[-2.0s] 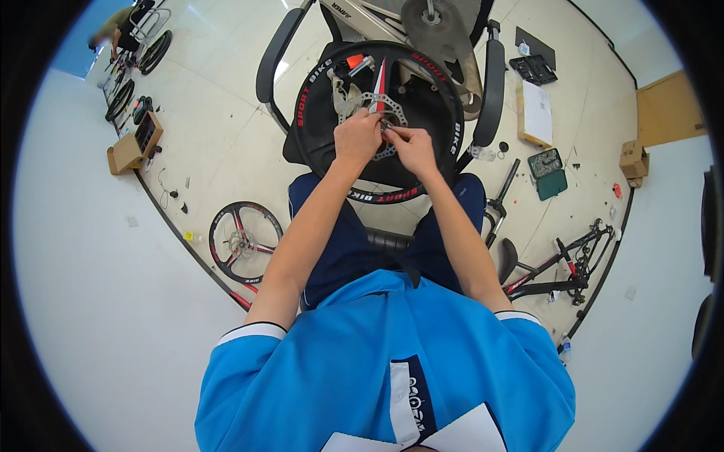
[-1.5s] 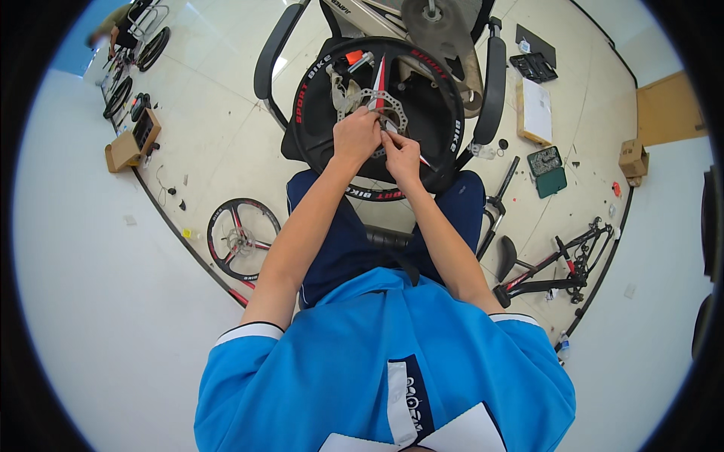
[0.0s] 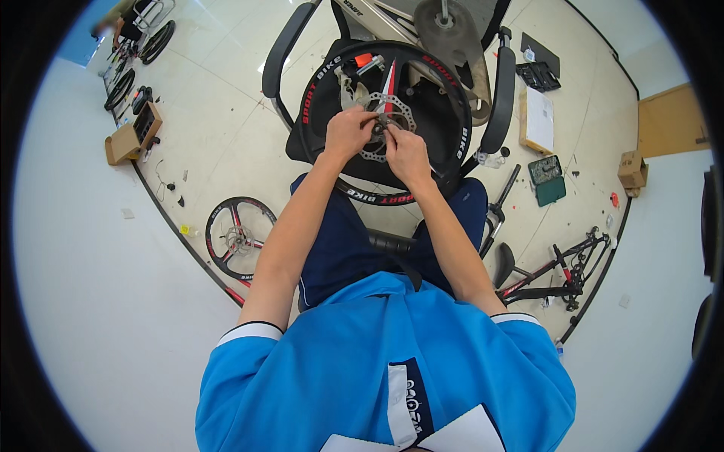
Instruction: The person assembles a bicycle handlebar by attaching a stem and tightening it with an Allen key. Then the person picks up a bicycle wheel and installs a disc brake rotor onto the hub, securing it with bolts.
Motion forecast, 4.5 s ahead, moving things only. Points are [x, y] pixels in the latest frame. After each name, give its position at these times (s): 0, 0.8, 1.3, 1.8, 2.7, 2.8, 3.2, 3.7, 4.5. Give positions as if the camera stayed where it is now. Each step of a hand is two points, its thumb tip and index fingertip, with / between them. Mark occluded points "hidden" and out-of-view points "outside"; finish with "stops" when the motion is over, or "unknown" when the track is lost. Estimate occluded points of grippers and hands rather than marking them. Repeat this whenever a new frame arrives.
left hand: [374, 120]/[376, 114] [377, 122]/[375, 117] [361, 107]/[364, 100] [365, 139]/[368, 132] [370, 136]/[370, 131] [372, 136]/[370, 131] [362, 129]/[365, 123] [368, 128]/[370, 124] [369, 127]/[372, 123]
right hand: [387, 132]/[387, 129] [395, 114]/[393, 110] [381, 114]/[380, 112] [362, 162]/[364, 161] [393, 137]/[396, 132] [394, 134]/[396, 130] [361, 158]/[365, 152] stops

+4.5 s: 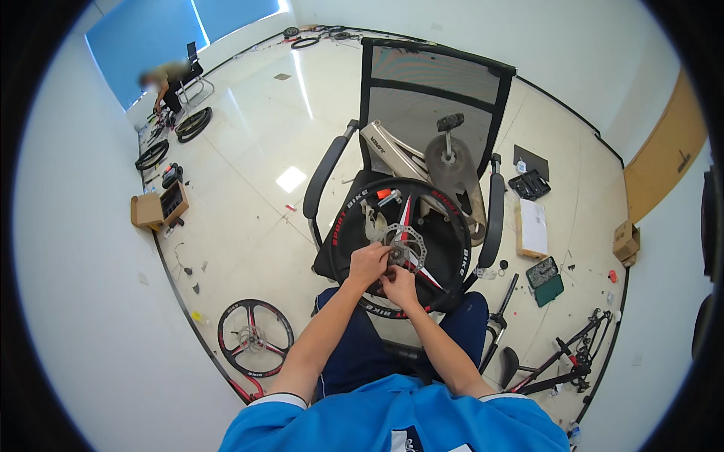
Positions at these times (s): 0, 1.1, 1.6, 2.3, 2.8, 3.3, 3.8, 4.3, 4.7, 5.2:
small dark bolts: hidden hidden hidden hidden [415, 285] [417, 268] stops
thin metal washer plate: hidden hidden hidden hidden [402, 283] [405, 266] [407, 261] [409, 267] [410, 259] [405, 262]
left hand: [388, 252]/[390, 248] [388, 252]/[390, 248] [387, 250]/[389, 246] [388, 251]/[388, 246] [400, 288]/[396, 283] [408, 274]/[407, 264] [407, 268]/[408, 257] [410, 279]/[412, 270] [408, 269]/[410, 259] [412, 264]/[403, 257]
right hand: [383, 275]/[384, 274] [385, 272]/[381, 277] [395, 272]/[394, 274] [402, 269]/[401, 266] [410, 282]/[411, 276] [412, 264]/[410, 257] [412, 265]/[411, 256] [414, 268]/[414, 260] [412, 263]/[412, 256] [413, 263]/[411, 254]

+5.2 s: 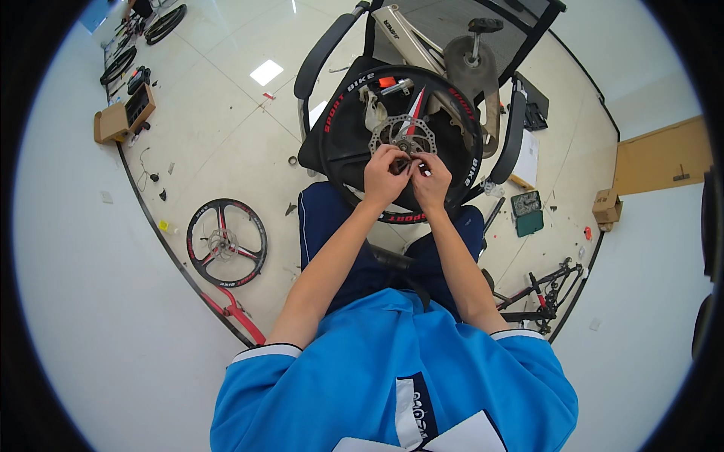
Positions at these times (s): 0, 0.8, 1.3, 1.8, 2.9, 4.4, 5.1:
small dark bolts: [424, 169] [418, 169] [420, 165] [419, 161] [416, 161] [437, 157] [436, 190]
thin metal washer plate: [408, 160] [415, 154] [412, 151] [409, 152] [407, 151] [400, 147] [405, 143]
left hand: [416, 163]/[408, 155] [416, 166]/[420, 152] [417, 161]/[415, 150] [415, 152]/[406, 148] [409, 154]/[406, 148] [396, 145]/[390, 144] [402, 140]/[397, 138]
right hand: [415, 163]/[416, 153] [413, 165]/[413, 149] [412, 160]/[412, 151] [411, 157]/[414, 153] [409, 158]/[410, 153] [434, 159]/[438, 152] [426, 183]/[427, 180]

